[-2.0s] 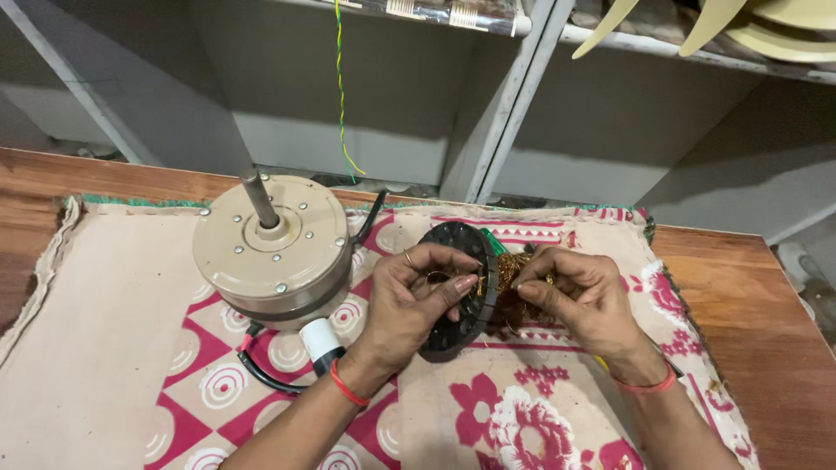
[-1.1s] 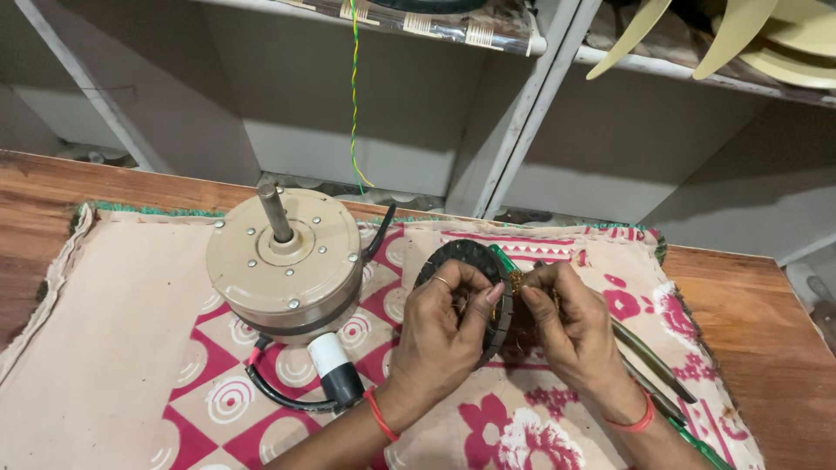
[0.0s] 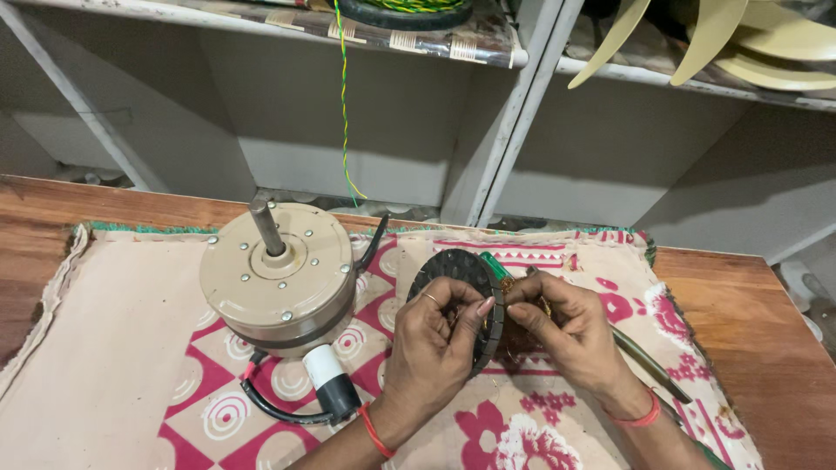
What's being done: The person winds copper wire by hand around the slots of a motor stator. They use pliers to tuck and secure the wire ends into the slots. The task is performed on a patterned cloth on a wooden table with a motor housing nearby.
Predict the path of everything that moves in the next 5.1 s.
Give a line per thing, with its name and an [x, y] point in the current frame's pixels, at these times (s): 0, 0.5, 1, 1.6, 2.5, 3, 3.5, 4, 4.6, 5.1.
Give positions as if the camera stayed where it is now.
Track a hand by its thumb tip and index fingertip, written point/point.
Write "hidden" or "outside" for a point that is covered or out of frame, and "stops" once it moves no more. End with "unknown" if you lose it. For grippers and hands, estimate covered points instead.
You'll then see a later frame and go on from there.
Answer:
black slotted motor stator: [456, 313] [459, 329] [461, 334] [453, 340] [458, 342] [459, 338] [461, 340] [464, 339] stops
small copper wire coil: [545, 309] [549, 322] [551, 326] [542, 332] [546, 336] [547, 333] [549, 333] [554, 332] [553, 346] hidden
left hand: [485, 303]/[479, 309] [492, 316]/[482, 323] [494, 322]/[484, 327] [485, 327]/[476, 334] [487, 329]/[478, 336] [490, 327]/[480, 335] [491, 325]/[482, 334] [490, 329]/[483, 331] [492, 329]/[483, 328] [497, 332]/[488, 334]
right hand: [515, 311]/[508, 308] [518, 323]/[511, 323] [521, 329]/[512, 327] [513, 335]/[507, 334] [515, 336]/[511, 338] [516, 334]/[511, 338] [519, 335]/[512, 337] [522, 334]/[515, 334] [529, 345]/[509, 329] [542, 361]/[543, 357]

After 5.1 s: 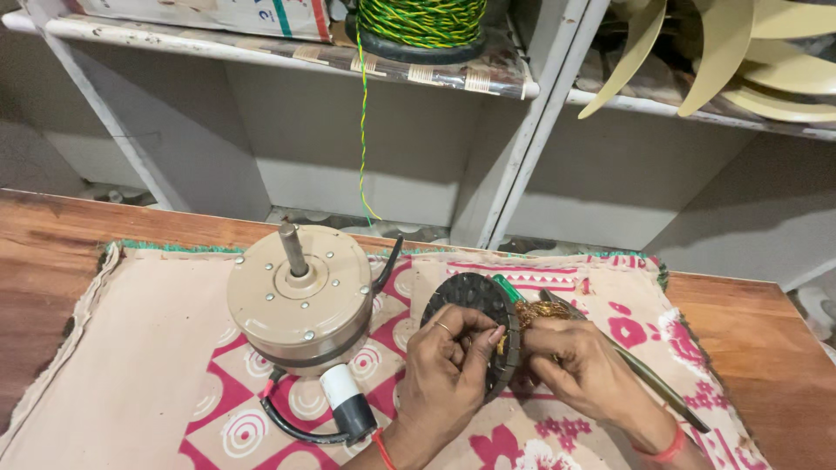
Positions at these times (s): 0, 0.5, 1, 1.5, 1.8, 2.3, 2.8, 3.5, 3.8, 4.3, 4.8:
small copper wire coil: hidden hidden hidden hidden hidden hidden hidden [620, 342] [585, 377] hidden hidden
left hand: [497, 330]/[489, 333] [496, 335]/[491, 338] [487, 332]/[484, 329] [438, 344]/[451, 337] outside outside [563, 431]/[576, 364] [567, 439]/[569, 422] [550, 427]/[545, 424] [552, 434]/[549, 429] [489, 346]/[488, 346]
right hand: [538, 361]/[539, 357] [537, 372]/[517, 355] [537, 374]/[532, 365] [545, 361]/[538, 359] [552, 352]/[539, 358] [567, 349]/[547, 344] [589, 358]/[566, 349] [611, 364]/[598, 348] [552, 386]/[540, 372] [548, 382]/[530, 380] [537, 378]/[518, 368]

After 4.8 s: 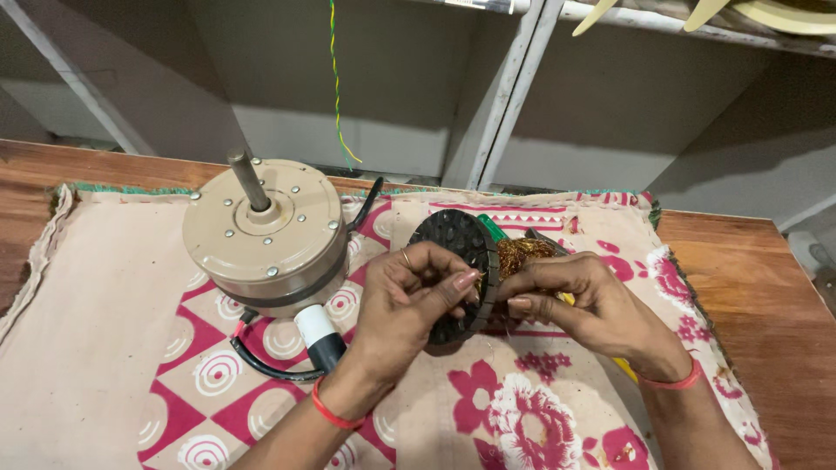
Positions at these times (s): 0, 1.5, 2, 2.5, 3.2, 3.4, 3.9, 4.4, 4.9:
small copper wire coil: hidden hidden [563, 284] hidden hidden hidden hidden [535, 275] [536, 270]
left hand: [468, 278]/[467, 278] [524, 336]/[531, 296] [520, 345]/[515, 338] [510, 313]/[513, 309] [480, 280]/[483, 283] [483, 277]/[485, 281] [481, 273]/[481, 271] [475, 265]/[475, 257] [473, 259]/[474, 250]
right hand: [515, 308]/[497, 300] [576, 335]/[558, 344] [547, 299]/[527, 285] [526, 307]/[502, 291] [525, 317]/[505, 315] [527, 320]/[507, 318] [516, 307]/[494, 301] [522, 280]/[502, 281] [522, 274]/[511, 273]

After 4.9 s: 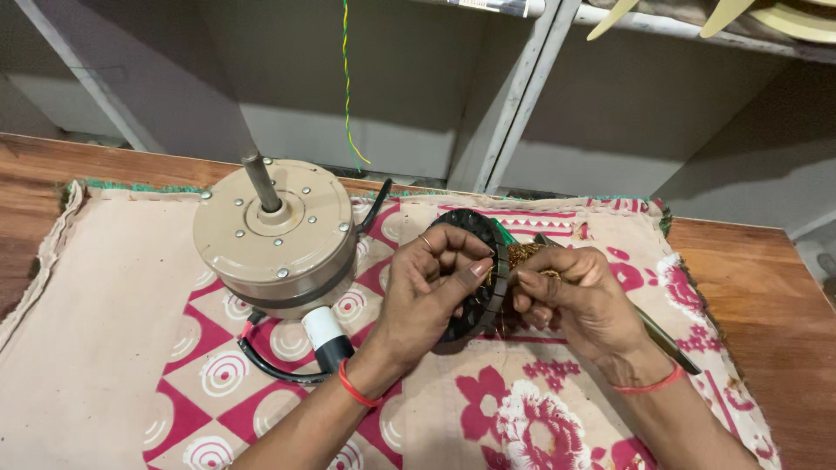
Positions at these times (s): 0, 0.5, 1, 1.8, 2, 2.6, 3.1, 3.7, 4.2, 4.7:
black slotted motor stator: [461, 275] [462, 277] [463, 279] [459, 272] [458, 274] [456, 280] [456, 280] [454, 277] [431, 277] [431, 277]
small copper wire coil: [549, 275] [564, 273] [590, 265] [634, 252] [646, 248] [660, 181] [616, 186] [566, 191] [515, 160] [529, 173]
left hand: [486, 263]/[486, 254] [478, 259]/[469, 242] [480, 269]/[472, 251] [517, 328]/[503, 248] [529, 293]/[511, 244] [566, 211]/[558, 191] [584, 164]/[597, 168] [566, 174]/[537, 198] [506, 143]/[509, 175] [519, 156]/[518, 189]
right hand: [534, 279]/[523, 278] [536, 272]/[527, 269] [575, 311]/[549, 314] [599, 260]/[573, 254] [614, 248]/[599, 243] [631, 167]/[631, 161] [601, 141]/[570, 124] [484, 339]/[486, 346] [572, 216]/[552, 252] [532, 227]/[511, 249]

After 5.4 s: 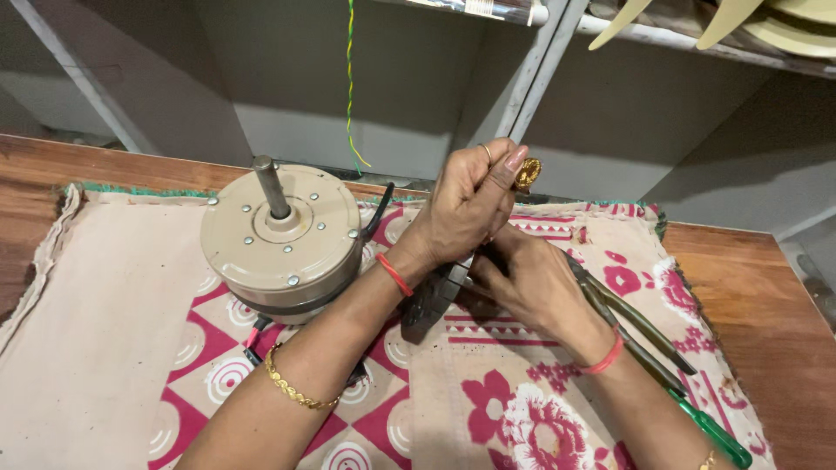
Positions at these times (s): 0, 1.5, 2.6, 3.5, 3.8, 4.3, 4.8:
small copper wire coil: [525, 172] [546, 175] [550, 177] [555, 183] [558, 168] [515, 121] [579, 217]
tangled ball of copper wire: hidden [568, 361] [588, 348] stops
left hand: [519, 158]/[517, 189] [537, 160]/[530, 187] [542, 163]/[536, 196] [553, 165]/[544, 196] [548, 154]/[561, 163] [500, 98]/[526, 135] [578, 199]/[568, 205]
right hand: [479, 264]/[486, 243] [546, 319]/[554, 326] [575, 273]/[565, 308] [560, 341]/[548, 332] [602, 280]/[615, 234] [535, 249]/[530, 238] [632, 230]/[588, 195]

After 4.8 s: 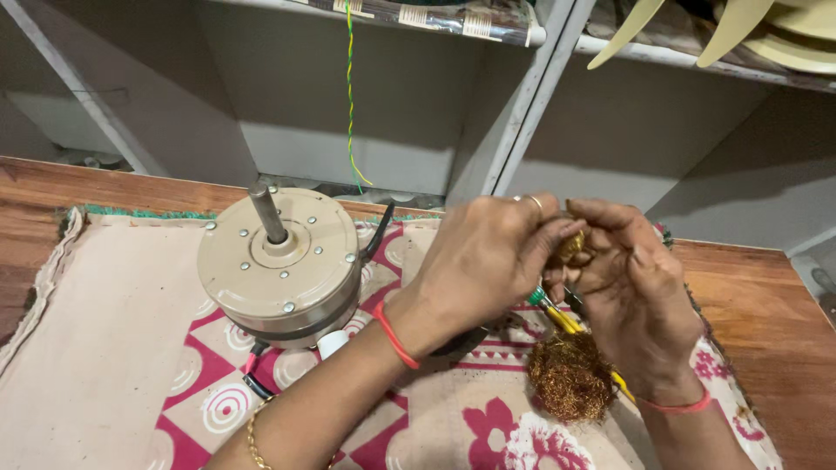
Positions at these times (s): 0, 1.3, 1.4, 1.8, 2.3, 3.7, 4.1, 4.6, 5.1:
black slotted motor stator: [453, 313] [457, 294] [458, 294] [457, 296] [458, 286] [460, 302] [461, 292] stops
small copper wire coil: [571, 243] [560, 258] [556, 260] [545, 307] [612, 279] [540, 306] [534, 293] [549, 266] [556, 267]
left hand: [569, 226]/[560, 230] [486, 263]/[482, 263] [487, 259]/[485, 259] [475, 248]/[474, 232] [544, 337]/[548, 293] [498, 309]/[487, 309] [493, 276]/[478, 288] [492, 259]/[477, 273] [487, 252]/[477, 265]
right hand: [622, 258]/[579, 221] [546, 260]/[540, 257] [540, 260]/[537, 254] [533, 323]/[530, 329] [617, 291]/[607, 286] [528, 313]/[524, 310] [527, 293]/[518, 289] [539, 268]/[534, 262] [543, 265]/[541, 264]

